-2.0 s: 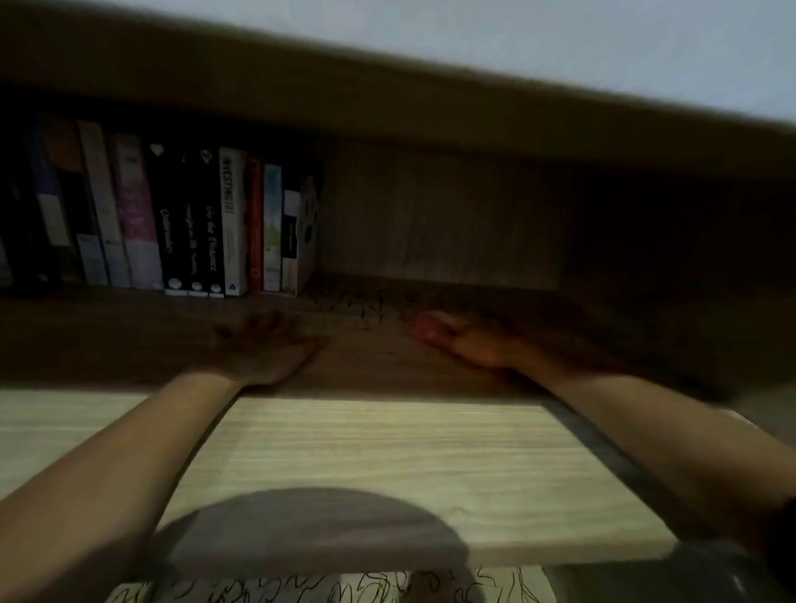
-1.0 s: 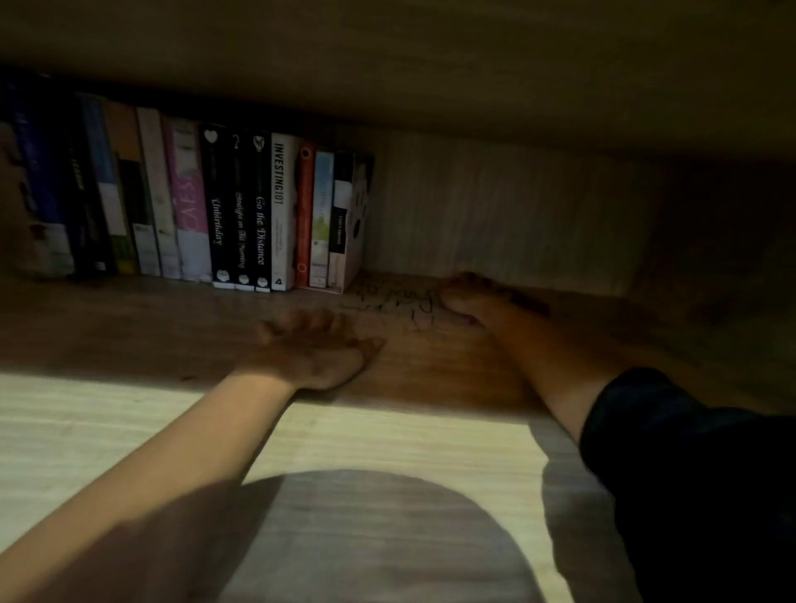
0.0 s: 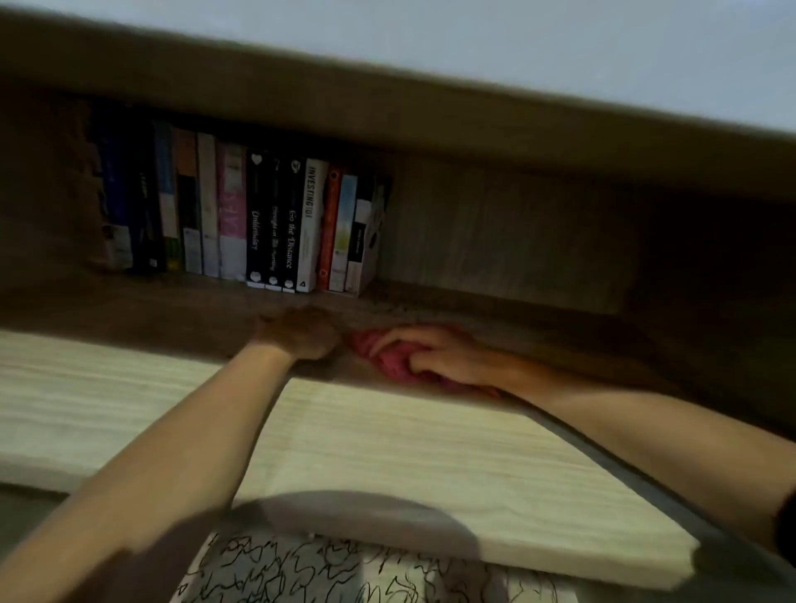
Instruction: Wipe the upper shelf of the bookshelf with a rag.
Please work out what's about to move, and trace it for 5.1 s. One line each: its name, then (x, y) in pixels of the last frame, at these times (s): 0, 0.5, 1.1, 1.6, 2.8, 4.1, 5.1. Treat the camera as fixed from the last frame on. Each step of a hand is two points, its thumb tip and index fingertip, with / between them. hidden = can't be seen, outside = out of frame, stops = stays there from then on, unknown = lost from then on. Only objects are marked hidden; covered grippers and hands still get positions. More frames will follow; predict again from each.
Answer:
pink rag: (404, 357) (498, 419) (404, 337) (421, 308) (395, 323) (606, 353) (692, 453)
left hand: (331, 325)/(325, 331) (345, 332)/(337, 316) (341, 328)/(333, 319) (344, 332)/(329, 324) (341, 333)/(324, 325) (350, 337)/(322, 330) (370, 339)/(362, 336)
right hand: (398, 371)/(363, 355) (467, 429)/(449, 389) (373, 338)/(378, 315) (402, 305)/(416, 290) (385, 327)/(378, 308) (560, 358)/(566, 346) (638, 438)/(630, 409)

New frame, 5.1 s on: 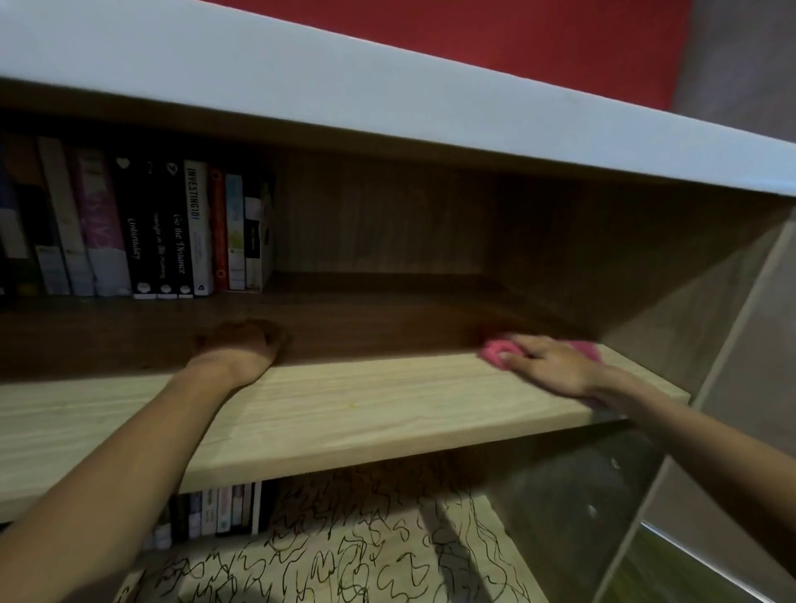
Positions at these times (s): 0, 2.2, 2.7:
pink rag: (529, 354) (425, 273) (289, 281)
left hand: (286, 326)/(276, 326) (293, 323)/(277, 306) (286, 324)/(275, 308)
right hand: (497, 353)/(492, 337) (387, 282)/(394, 287) (275, 283)/(266, 278)

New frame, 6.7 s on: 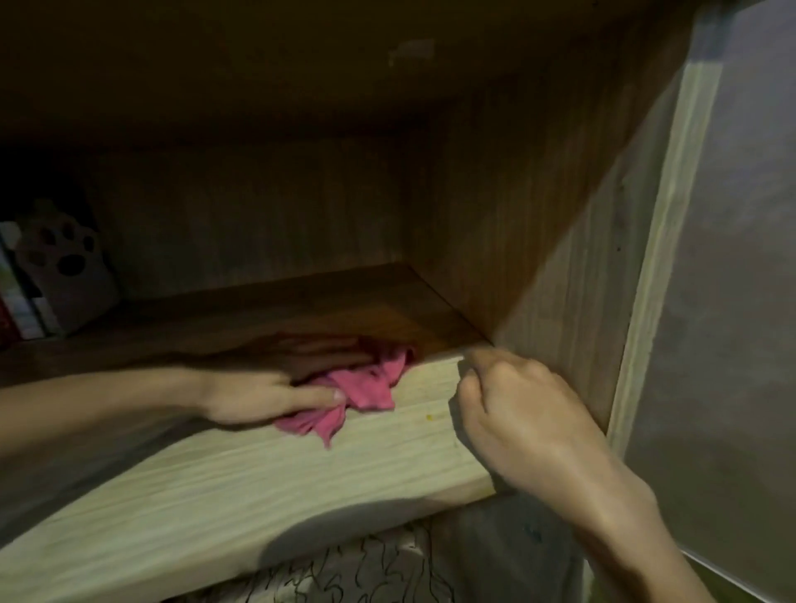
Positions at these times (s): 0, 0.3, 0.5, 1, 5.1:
pink rag: hidden (432, 343) (421, 447) (411, 475) hidden
right hand: (460, 367)/(445, 362) (560, 366)/(537, 349) (569, 276)/(718, 191) (565, 293)/(666, 230) unknown

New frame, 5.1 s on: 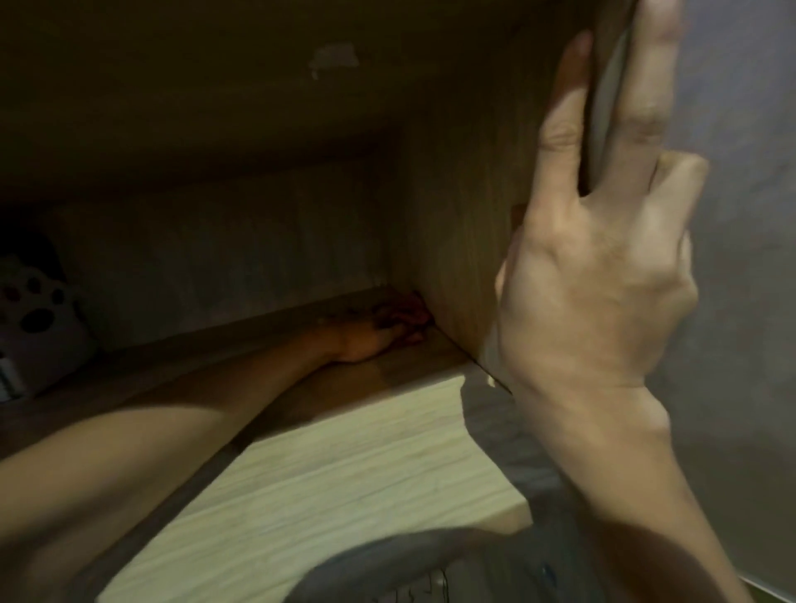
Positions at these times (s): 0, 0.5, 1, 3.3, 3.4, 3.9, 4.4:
pink rag: hidden hidden (433, 359) (235, 327) (191, 340) (104, 455) outside

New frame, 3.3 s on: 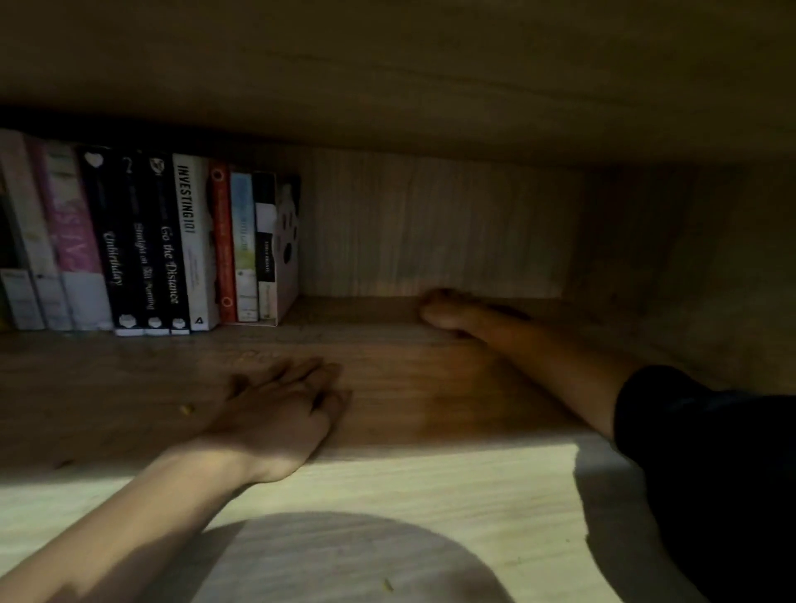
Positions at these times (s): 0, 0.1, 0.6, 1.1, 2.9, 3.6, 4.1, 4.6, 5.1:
pink rag: (450, 305) (409, 306) (468, 411) (153, 591) (112, 450) (48, 494) (107, 451) (105, 458) (132, 491)
left hand: (346, 381)/(344, 350) (347, 381)/(343, 352) (262, 348)/(281, 341) (36, 464)/(54, 430) outside outside outside outside (168, 450)/(154, 429)
right hand: (410, 303)/(421, 294) (367, 305)/(382, 294) (428, 432)/(418, 388) outside (10, 476)/(37, 417) outside outside/(49, 422) outside/(15, 414) (269, 366)/(265, 360)

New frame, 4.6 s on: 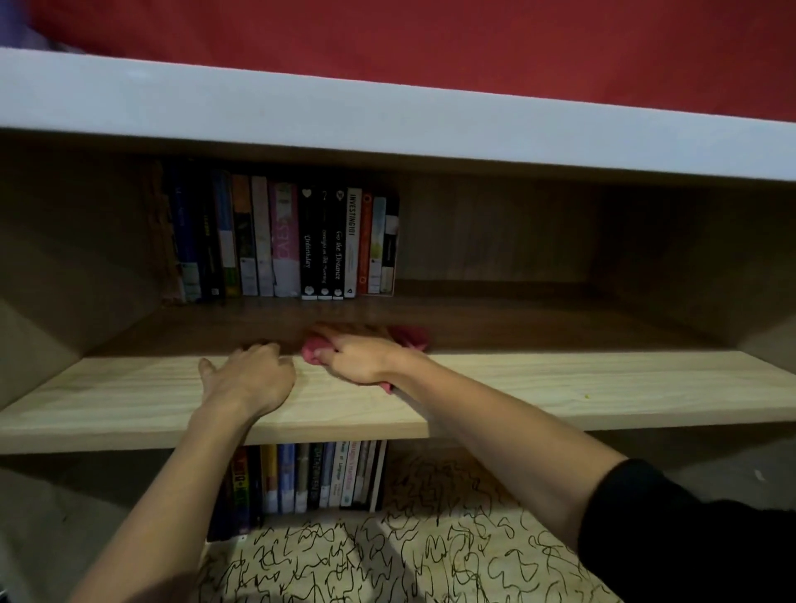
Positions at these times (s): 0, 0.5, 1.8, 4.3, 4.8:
pink rag: (354, 348) (363, 367) (186, 350) (196, 327) (169, 326)
left hand: (285, 350)/(277, 347) (387, 344)/(361, 342) (237, 335)/(173, 329) (228, 321)/(212, 322) unknown
right hand: (310, 351)/(305, 328) (415, 312)/(405, 311) (397, 329)/(391, 320) stops

